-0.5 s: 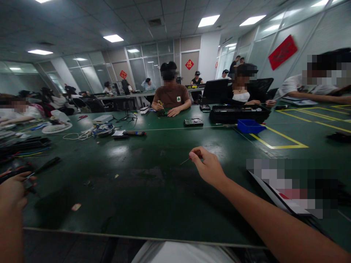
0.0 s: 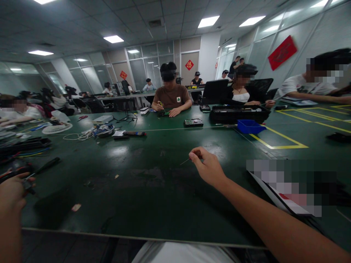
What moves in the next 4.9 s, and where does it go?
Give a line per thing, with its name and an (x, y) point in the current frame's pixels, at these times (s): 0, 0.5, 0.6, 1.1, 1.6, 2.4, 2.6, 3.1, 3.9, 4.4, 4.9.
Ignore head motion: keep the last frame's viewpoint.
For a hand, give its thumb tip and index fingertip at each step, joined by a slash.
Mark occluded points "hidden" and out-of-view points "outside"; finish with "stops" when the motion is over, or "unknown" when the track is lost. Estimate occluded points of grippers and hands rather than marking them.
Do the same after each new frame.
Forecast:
small red-handled screwdriver: (190, 159) (190, 158) (190, 159) (191, 158) (193, 153) (192, 154) (191, 155) (192, 153) (192, 156) (193, 152) (195, 151)
black cylindrical part with silver rim: (36, 181) (45, 175) (54, 170) (126, 152) (181, 162) (175, 157) stops
right hand: (191, 153)/(190, 156) (190, 154)/(190, 156) (190, 153)/(190, 156) (191, 153)/(190, 155) (194, 150)/(193, 150) (194, 152)/(193, 150) (193, 152)/(192, 151) (193, 151)/(195, 153) (194, 153)/(190, 154) (196, 148)/(194, 149) (200, 143)/(199, 147)

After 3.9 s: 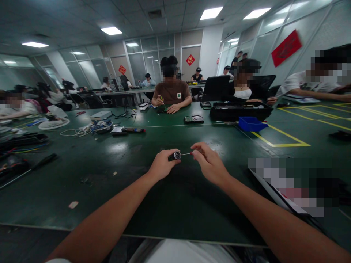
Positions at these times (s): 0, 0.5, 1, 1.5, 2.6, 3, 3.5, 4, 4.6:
right hand: (195, 150)/(191, 151) (197, 145)/(195, 146) (201, 140)/(200, 145) (195, 147)/(194, 149) (196, 147)/(192, 147) (200, 142)/(198, 146) (199, 144)/(197, 147) (196, 148)/(194, 149) (201, 145)/(199, 146)

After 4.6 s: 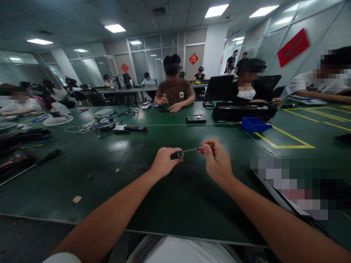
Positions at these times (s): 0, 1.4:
black cylindrical part with silver rim: (178, 155) (173, 149)
left hand: (182, 160)/(182, 152) (176, 151)/(175, 143)

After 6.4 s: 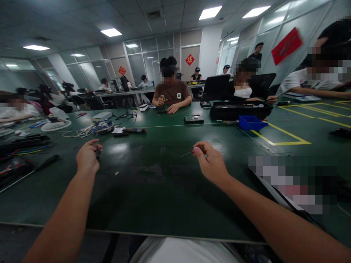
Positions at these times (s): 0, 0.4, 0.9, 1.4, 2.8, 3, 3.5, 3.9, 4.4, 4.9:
black cylindrical part with silver rim: (98, 151) (145, 151) (174, 154) stops
left hand: (102, 148)/(101, 142) (145, 149)/(148, 141) (177, 162)/(179, 150) (179, 163)/(181, 152) (179, 162)/(181, 152) (179, 162)/(181, 152) (179, 161)/(181, 151) stops
right hand: (195, 148)/(193, 149) (195, 148)/(193, 149) (196, 146)/(193, 151) (195, 147)/(193, 148) (195, 147)/(192, 151) (196, 147)/(192, 150) (196, 146)/(195, 143) (202, 140)/(199, 146) (198, 145)/(195, 146) (197, 145)/(194, 147)

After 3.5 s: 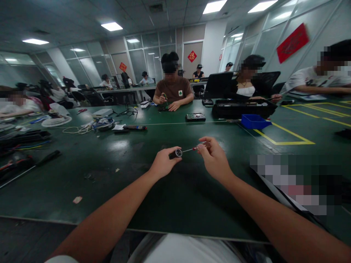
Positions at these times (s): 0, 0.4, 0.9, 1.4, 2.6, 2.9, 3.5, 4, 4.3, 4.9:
right hand: (198, 144)/(197, 141) (204, 138)/(200, 145) (200, 143)/(197, 145) (199, 143)/(196, 145) (202, 142)/(199, 145) (199, 143)/(197, 146) (198, 144)/(196, 146) (196, 143)/(195, 147) (199, 143)/(196, 146) (200, 143)/(198, 145)

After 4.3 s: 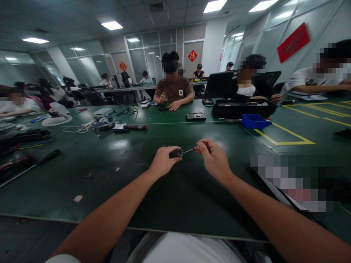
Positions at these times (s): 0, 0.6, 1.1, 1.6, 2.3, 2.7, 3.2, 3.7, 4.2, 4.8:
left hand: (180, 158)/(181, 149) (181, 160)/(182, 151) (181, 159)/(181, 150) (181, 160)/(181, 150) (181, 160)/(181, 151) (180, 161)/(182, 152) (179, 161)/(181, 151) (178, 152)/(177, 147) (182, 154)/(180, 152) (181, 162)/(184, 158)

